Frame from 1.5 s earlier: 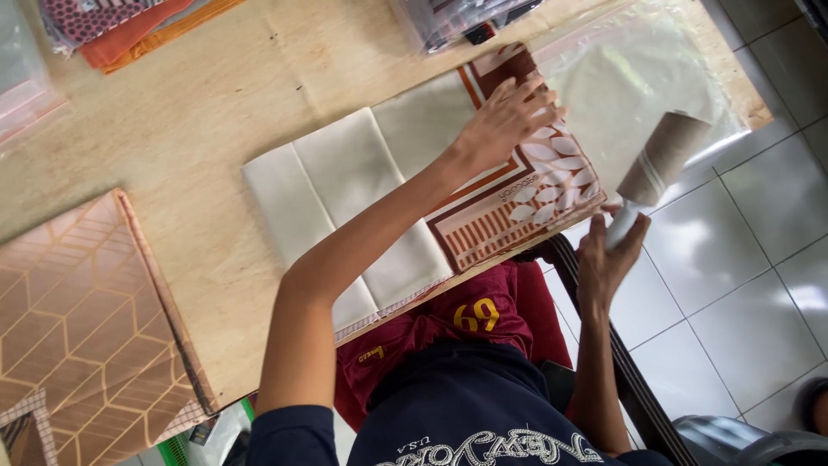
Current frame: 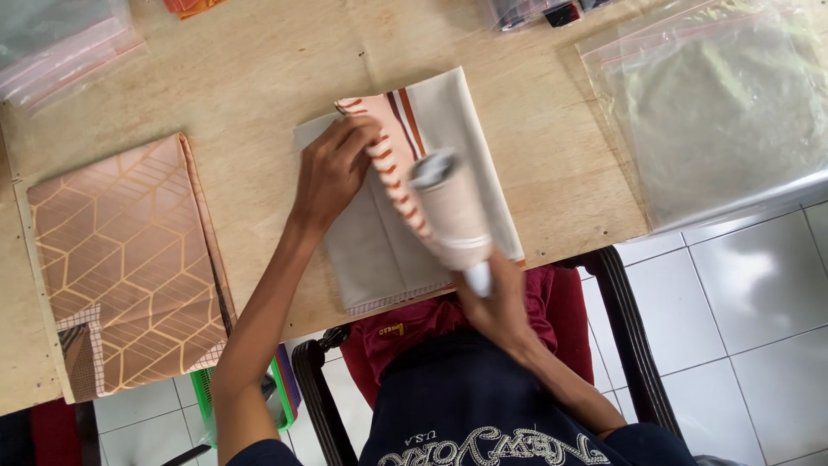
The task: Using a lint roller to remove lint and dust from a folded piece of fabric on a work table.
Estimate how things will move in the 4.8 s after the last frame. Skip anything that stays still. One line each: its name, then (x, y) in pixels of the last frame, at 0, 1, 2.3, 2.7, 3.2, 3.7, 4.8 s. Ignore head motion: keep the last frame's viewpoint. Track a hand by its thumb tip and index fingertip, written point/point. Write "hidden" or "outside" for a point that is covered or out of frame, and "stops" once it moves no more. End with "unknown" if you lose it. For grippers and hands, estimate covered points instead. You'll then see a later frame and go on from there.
lint roller with white handle: (454, 220) (518, 233) (640, 198) (563, 219) (541, 172) (428, 136) (334, 124)
cream scarf with brown leaf-patterned border: (408, 194) (467, 177) (464, 170) stops
left hand: (377, 140)/(377, 147) (608, 83)/(626, 60) (522, 278)/(501, 272) (524, 277)/(505, 271) (517, 304)/(523, 291) (462, 311)/(486, 255) (452, 307)/(483, 259)
right hand: (455, 270)/(460, 254) (531, 284)/(539, 273) (636, 251)/(654, 238) (569, 270)/(581, 257) (563, 221)/(580, 197) (472, 128)/(462, 113) (375, 117)/(360, 102)

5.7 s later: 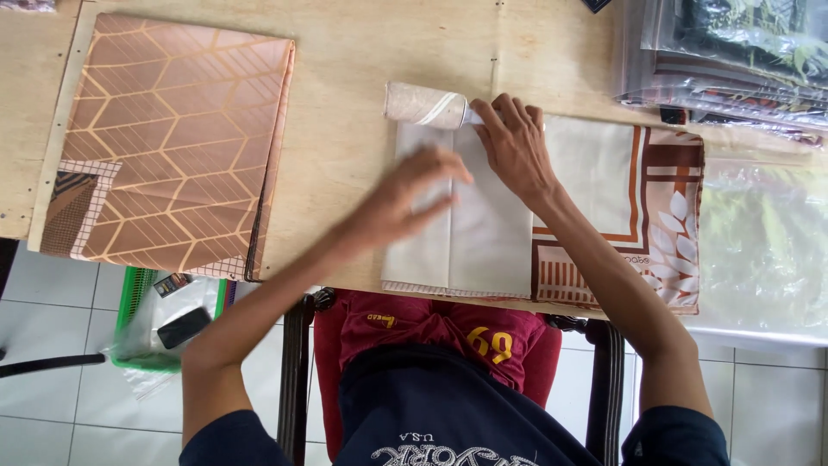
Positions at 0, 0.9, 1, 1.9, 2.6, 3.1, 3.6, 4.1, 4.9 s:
lint roller with white handle: (433, 107) (447, 308) (490, 270) (512, 88) (519, 105) (482, 137) (462, 213) (485, 276) (557, 276)
left hand: (456, 195)/(467, 185) (468, 110)/(469, 112) (485, 121)/(491, 107) (510, 332)/(551, 290) (503, 331)/(552, 294) (516, 316)/(549, 289) (508, 133)/(506, 134) (453, 181)/(467, 162) (451, 237)/(454, 201)
right hand: (477, 121)/(475, 111) (494, 311)/(485, 291) (541, 282)/(528, 260) (548, 103)/(545, 87) (558, 116)/(553, 104) (522, 155)/(516, 139) (518, 229)/(500, 209) (501, 347)/(515, 328) (525, 336)/(515, 336)

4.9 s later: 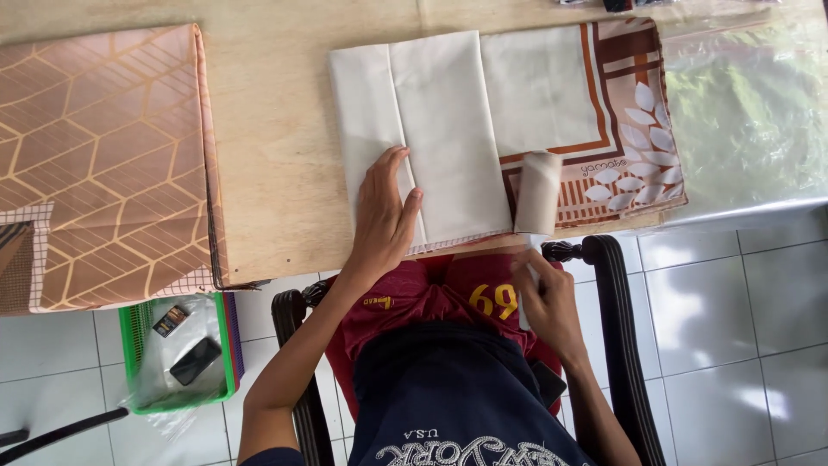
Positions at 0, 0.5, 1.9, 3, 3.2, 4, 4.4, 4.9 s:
lint roller with white handle: (537, 203) (484, 210) (650, 189) (626, 182) (639, 175) (570, 55) (642, 38) (539, 53)
left hand: (415, 188)/(409, 151) (420, 193)/(409, 153) (504, 258)/(491, 247) (506, 252)/(489, 244) stops
right hand: (518, 273)/(508, 275) (483, 284)/(473, 280) (624, 247)/(645, 237) (607, 239)/(627, 228) (613, 233)/(633, 222) (562, 113)/(568, 103) (633, 90)/(638, 89) (544, 104)/(544, 98)

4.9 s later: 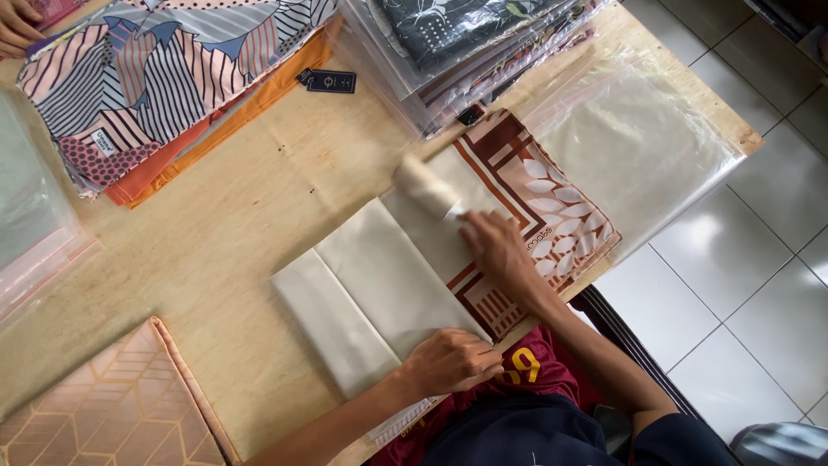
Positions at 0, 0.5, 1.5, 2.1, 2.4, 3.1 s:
lint roller with white handle: (433, 193) (402, 222) (491, 143) (472, 155) (455, 171) (415, 214)
right hand: (460, 229)/(457, 221) (437, 260)/(435, 248) (509, 180)/(514, 172) (495, 196)/(496, 188) (479, 218)/(479, 209) (453, 246)/(449, 235)

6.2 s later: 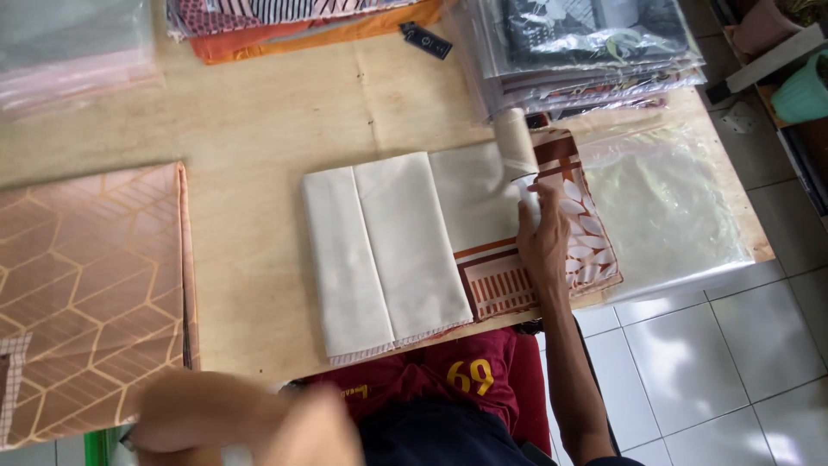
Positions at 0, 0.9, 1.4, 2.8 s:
lint roller with white handle: (517, 153) (498, 169) (559, 157) (480, 257)
right hand: (526, 202)/(531, 191) (512, 213)/(516, 201) (558, 208)/(562, 197) (507, 309)/(506, 295)

